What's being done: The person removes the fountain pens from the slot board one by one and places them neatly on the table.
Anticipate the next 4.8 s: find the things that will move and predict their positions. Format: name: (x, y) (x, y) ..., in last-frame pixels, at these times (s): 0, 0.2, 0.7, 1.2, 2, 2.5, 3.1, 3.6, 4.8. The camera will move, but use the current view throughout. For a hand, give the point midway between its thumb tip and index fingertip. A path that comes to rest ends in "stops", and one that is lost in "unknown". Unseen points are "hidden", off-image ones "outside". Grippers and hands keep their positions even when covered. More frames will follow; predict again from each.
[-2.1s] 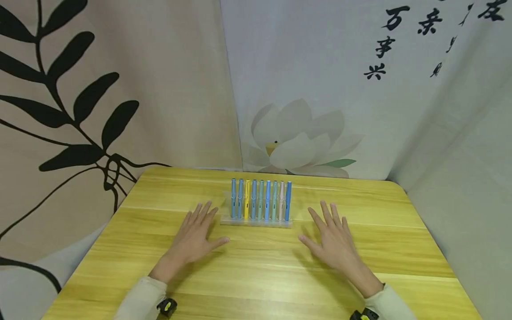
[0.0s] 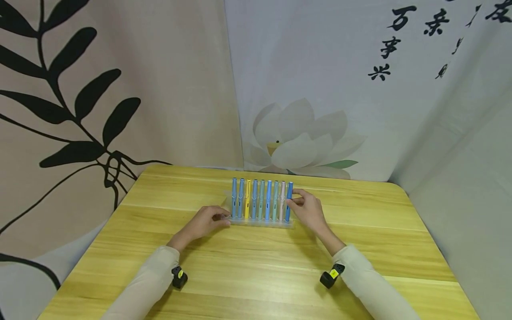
dark blue fountain pen: (289, 203) (289, 203) (292, 198) (302, 201) (316, 214) (322, 220) (324, 226) (324, 230) (326, 237)
right hand: (283, 195) (284, 195) (287, 191) (295, 194) (307, 205) (314, 211) (316, 217) stops

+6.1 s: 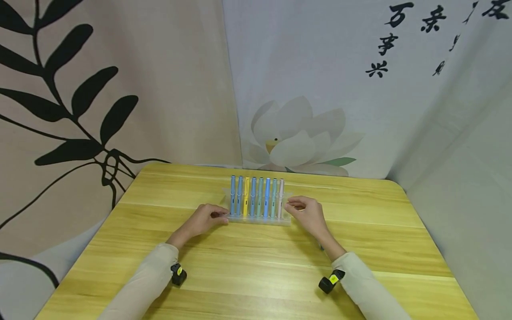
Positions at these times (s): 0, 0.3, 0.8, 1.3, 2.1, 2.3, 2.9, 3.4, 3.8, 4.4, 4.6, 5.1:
pale pink fountain pen: (281, 200) (281, 200) (280, 200) (282, 198) (291, 196) (296, 195) (310, 200) (323, 208) (330, 214) (331, 223) stops
right hand: (281, 203) (276, 201) (275, 200) (275, 199) (284, 195) (290, 195) (304, 199) (316, 206) (323, 212) (325, 220) stops

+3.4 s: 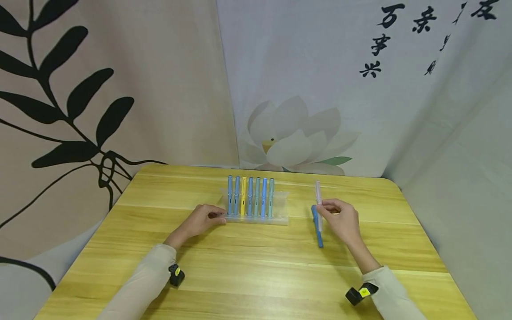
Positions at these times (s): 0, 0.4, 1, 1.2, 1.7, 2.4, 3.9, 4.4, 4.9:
pale pink fountain pen: (319, 206) (326, 212) (328, 222) (328, 223) (327, 225) (325, 226) hidden (324, 229) (324, 229)
right hand: (313, 205) (320, 211) (322, 218) (322, 220) (321, 222) (319, 223) (287, 202) (272, 202) (266, 200)

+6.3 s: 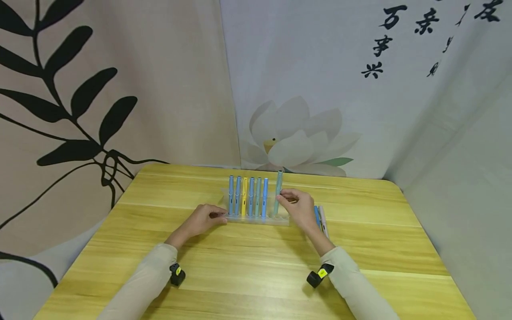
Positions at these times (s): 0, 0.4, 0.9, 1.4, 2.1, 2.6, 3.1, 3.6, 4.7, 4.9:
pale green fountain pen: (278, 192) (285, 191) (298, 195) (313, 202) (328, 210) (333, 217) (334, 225) stops
right hand: (273, 194) (280, 193) (293, 196) (308, 202) (323, 210) (328, 217) (328, 224) (327, 224) (318, 209) (311, 205)

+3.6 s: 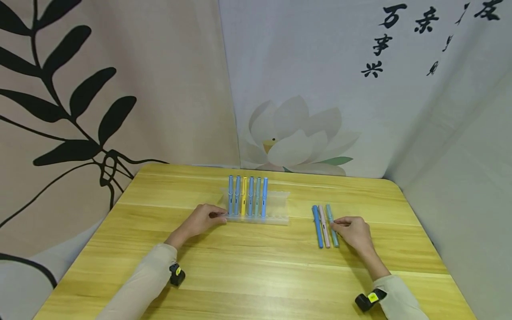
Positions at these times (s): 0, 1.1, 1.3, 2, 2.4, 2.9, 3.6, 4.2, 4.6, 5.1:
light blue fountain pen: (265, 198) (265, 198) (265, 198) (265, 198) (265, 198) (265, 198) (265, 198) (272, 192) (287, 192) (306, 191)
right hand: (327, 223) (318, 208) (311, 205) (279, 203) (269, 202) (260, 199) (258, 198) (267, 193) (280, 192) (299, 191)

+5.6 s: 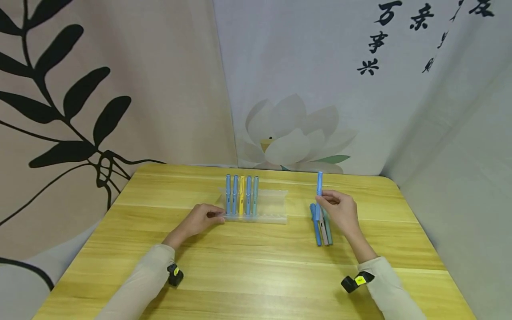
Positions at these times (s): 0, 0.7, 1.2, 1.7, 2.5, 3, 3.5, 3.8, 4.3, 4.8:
light blue fountain pen: (319, 196) (333, 207) (336, 217) (336, 223) (332, 224) (330, 229) stops
right hand: (312, 195) (328, 205) (331, 215) (330, 221) (328, 222) (328, 216) (313, 206) (299, 204) (275, 202) (260, 202)

